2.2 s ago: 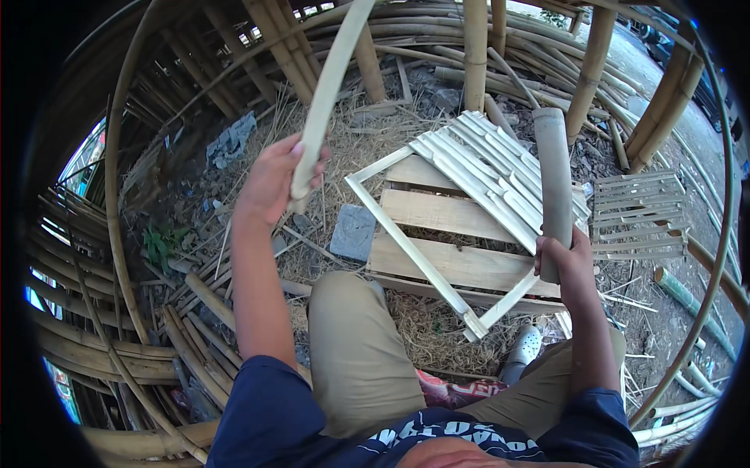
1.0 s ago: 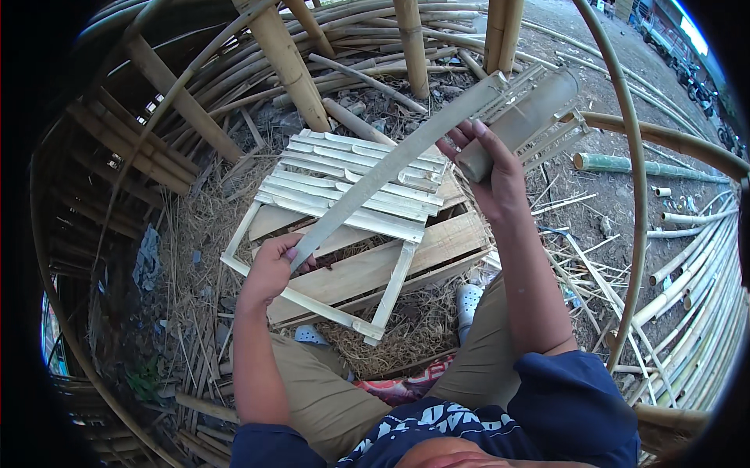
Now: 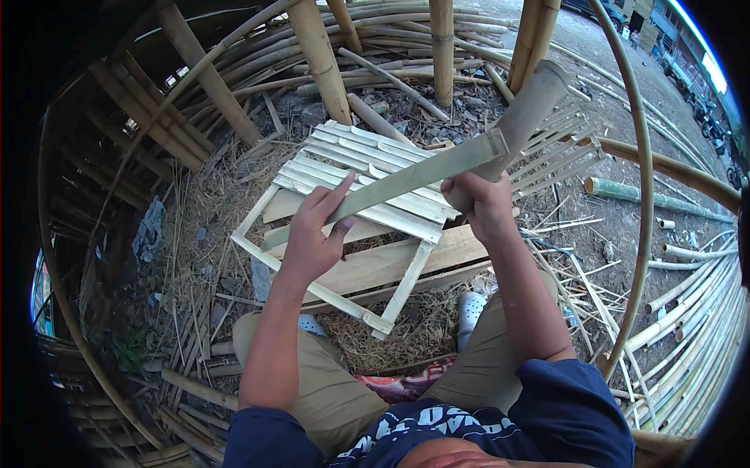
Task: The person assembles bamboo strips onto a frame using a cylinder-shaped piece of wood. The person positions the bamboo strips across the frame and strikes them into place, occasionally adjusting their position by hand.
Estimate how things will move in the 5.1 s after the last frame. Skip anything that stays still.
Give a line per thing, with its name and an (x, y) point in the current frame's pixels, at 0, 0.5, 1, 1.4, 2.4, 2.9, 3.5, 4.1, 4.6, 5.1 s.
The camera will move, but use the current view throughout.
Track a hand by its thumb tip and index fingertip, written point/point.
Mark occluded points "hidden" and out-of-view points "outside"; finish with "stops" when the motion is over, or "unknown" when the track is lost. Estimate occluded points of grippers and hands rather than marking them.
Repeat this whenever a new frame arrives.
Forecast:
thick bamboo cylinder: (513, 131) (453, 145) (442, 155) (407, 164) (529, 120) (543, 132) (515, 120) (473, 128) (456, 159) (426, 165)
flat bamboo strip: (384, 190) (314, 132) (351, 148) (342, 137) (394, 180) (396, 195) (389, 200) (306, 186) (262, 260) (253, 286)
left hand: (352, 219)/(355, 176) (295, 192)/(308, 192) (317, 192)/(328, 211) (329, 189)/(332, 206) (339, 217)/(340, 234) (340, 226)/(341, 249) (336, 225)/(334, 248) (268, 219)/(267, 242) (238, 276)/(240, 297) (240, 291)/(242, 306)
right hand: (450, 173)/(453, 161) (431, 173)/(435, 176) (414, 185)/(420, 189) (405, 196)/(409, 201) (455, 165)/(476, 136) (450, 180)/(479, 143) (440, 179)/(460, 148) (428, 178)/(441, 157) (427, 184)/(438, 182) (400, 201)/(419, 193)

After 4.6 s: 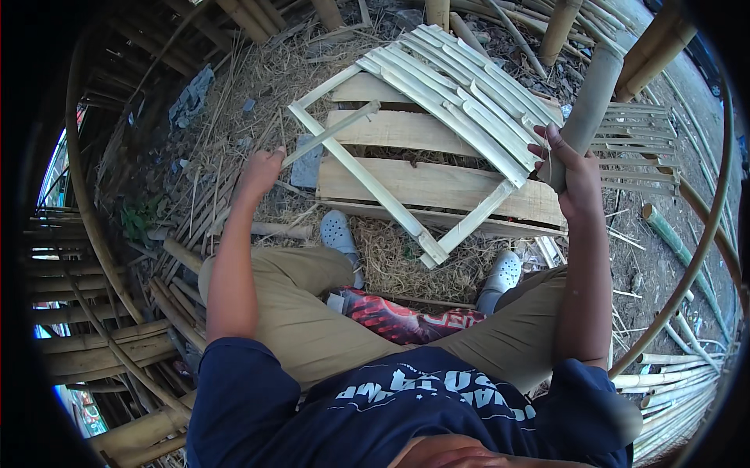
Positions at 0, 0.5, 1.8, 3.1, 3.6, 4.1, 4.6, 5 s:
thick bamboo cylinder: (582, 117) (550, 106) (510, 101) (459, 100) (458, 104) (489, 108) (521, 118) (537, 125)
flat bamboo strip: (316, 140) (295, 167) (286, 197) (323, 242) (371, 237) (376, 243) (368, 239) (319, 223)
left hand: (284, 150)/(278, 174) (279, 169)/(274, 186) (272, 206)/(270, 212) (330, 218)/(330, 211) (350, 243)/(357, 232) (377, 243)/(384, 234) (368, 241)/(378, 228) (312, 232)/(325, 223)
right hand: (549, 125)/(550, 130) (513, 129)/(525, 130) (474, 140)/(492, 138) (435, 144)/(453, 141) (433, 148)/(452, 142) (460, 151)/(479, 147) (490, 159)/(508, 154) (506, 166)/(522, 162)

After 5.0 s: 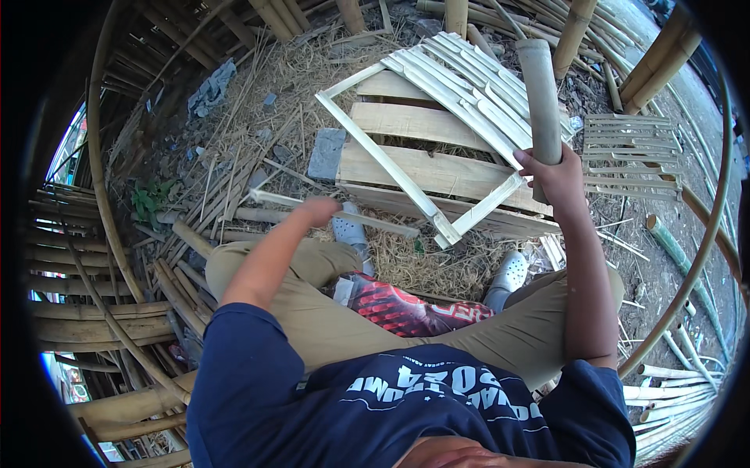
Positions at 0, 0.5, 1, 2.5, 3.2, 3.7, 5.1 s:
thick bamboo cylinder: (544, 117) (544, 128) (531, 128) (306, 116) (283, 114) (288, 130) (338, 105)
flat bamboo strip: (333, 213) (297, 187) (297, 162) (293, 165) (305, 176) (305, 162) (322, 164)
left hand: (326, 221)/(338, 213) (295, 193)/(290, 188) (291, 167)/(289, 183) (278, 141)/(307, 163) (287, 149)/(314, 167) (305, 158)/(327, 169) (308, 160)/(336, 175)
right hand: (516, 152)/(530, 152) (517, 164)/(532, 162) (507, 164)/(522, 164) (295, 119)/(300, 144) (299, 103)/(300, 134) (292, 116)/(299, 147) (324, 111)/(328, 145)

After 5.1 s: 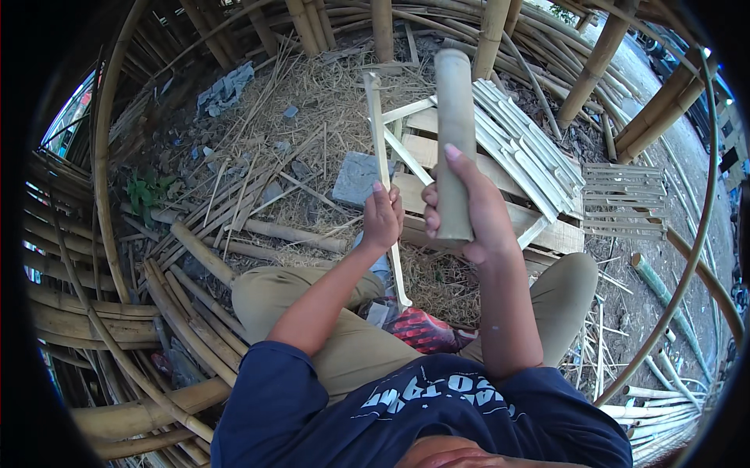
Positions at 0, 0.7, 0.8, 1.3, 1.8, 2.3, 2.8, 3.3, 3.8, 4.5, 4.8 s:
thick bamboo cylinder: (456, 144) (430, 169) (432, 168) (424, 175) (435, 166) (495, 194) (512, 203) (481, 162) (476, 147) (432, 188) (427, 194)
flat bamboo strip: (384, 190) (390, 185) (391, 185) (385, 188) (389, 191) (380, 178) (392, 182) (402, 194) (432, 214) (398, 239) (395, 242)
left hand: (374, 183)/(394, 202) (380, 184)/(397, 206) (380, 184)/(398, 206) (372, 185)/(394, 201) (371, 185)/(389, 199) (374, 185)/(390, 202) (380, 178)/(400, 202) (385, 183)/(403, 213) (419, 181)/(411, 150) (410, 181)/(385, 159) (405, 177)/(381, 148)
right hand: (449, 147)/(432, 176) (434, 170)/(416, 201) (433, 171)/(417, 201) (433, 174)/(418, 201) (441, 171)/(424, 195) (494, 175)/(471, 188) (518, 180)/(495, 191) (450, 176)/(448, 186) (425, 201)/(440, 190) (387, 247)/(408, 222) (387, 257)/(406, 231)

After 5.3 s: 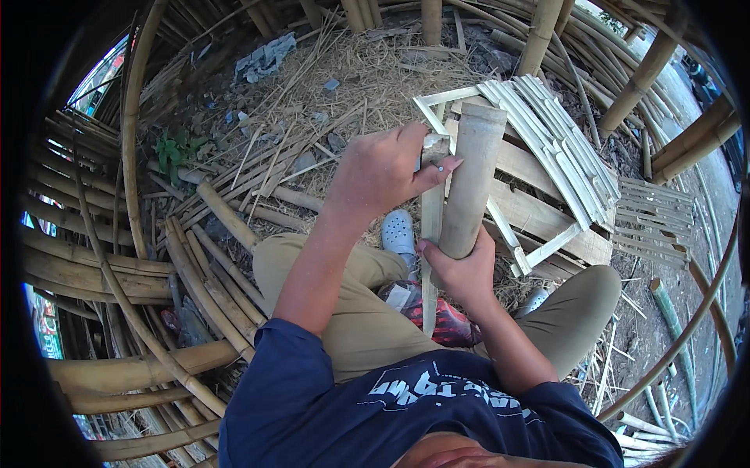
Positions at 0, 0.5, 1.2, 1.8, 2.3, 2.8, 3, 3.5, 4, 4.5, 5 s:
thick bamboo cylinder: (471, 179) (478, 178) (473, 178) (479, 183) (481, 181) (483, 174) (513, 156) (520, 148) (403, 112) (446, 77) (360, 139)
flat bamboo strip: (431, 228) (435, 228) (430, 228) (436, 224) (437, 224) (440, 224) (388, 158) (318, 178) (304, 226) (303, 234) (306, 238)
left hand: (451, 168)/(421, 132) (461, 172)/(420, 143) (447, 161)/(417, 144) (454, 163)/(428, 125) (436, 156)/(434, 127) (450, 187)/(464, 172) (388, 111)/(406, 117) (366, 101)/(367, 115) (338, 178)/(327, 170) (322, 189)/(321, 174) (323, 191)/(324, 178)
right hand: (422, 244)/(441, 222) (428, 243)/(441, 223) (427, 238)/(442, 222) (427, 239)/(448, 222) (433, 232)/(449, 224) (445, 235)/(458, 216) (487, 229)/(501, 203) (500, 218)/(513, 206) (431, 178)/(449, 159) (400, 133)/(417, 118) (383, 179)/(400, 161)

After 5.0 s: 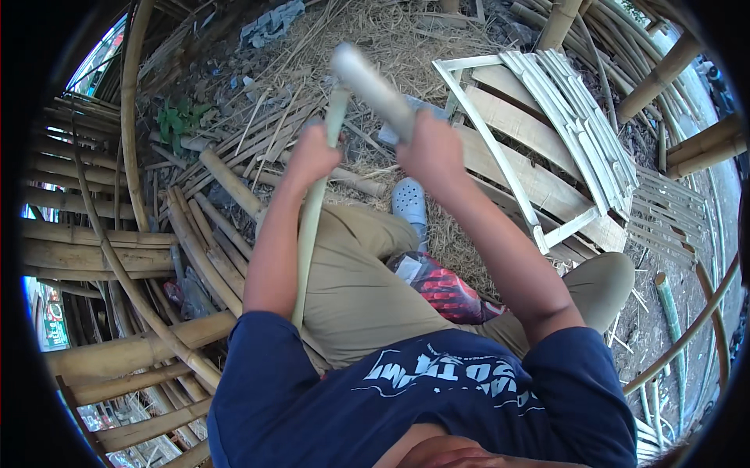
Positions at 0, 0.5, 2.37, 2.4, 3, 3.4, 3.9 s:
thick bamboo cylinder: (377, 96) (380, 104) (375, 133) (375, 122) (383, 111) (461, 108) (533, 105)
flat bamboo strip: (314, 201) (317, 208) (308, 195) (307, 196) (301, 193) (331, 192) (389, 173)
left hand: (334, 151)/(335, 137) (338, 152)/(345, 134) (305, 104)/(327, 109) (305, 104)/(325, 107) (305, 101)/(316, 116) (361, 116)/(379, 117) (434, 70)/(445, 104)
right hand: (402, 139)/(421, 121) (410, 117)/(437, 101) (368, 152)/(370, 157) (368, 148)/(369, 153) (371, 131)/(373, 146) (439, 133)/(437, 126) (524, 134)/(529, 114)

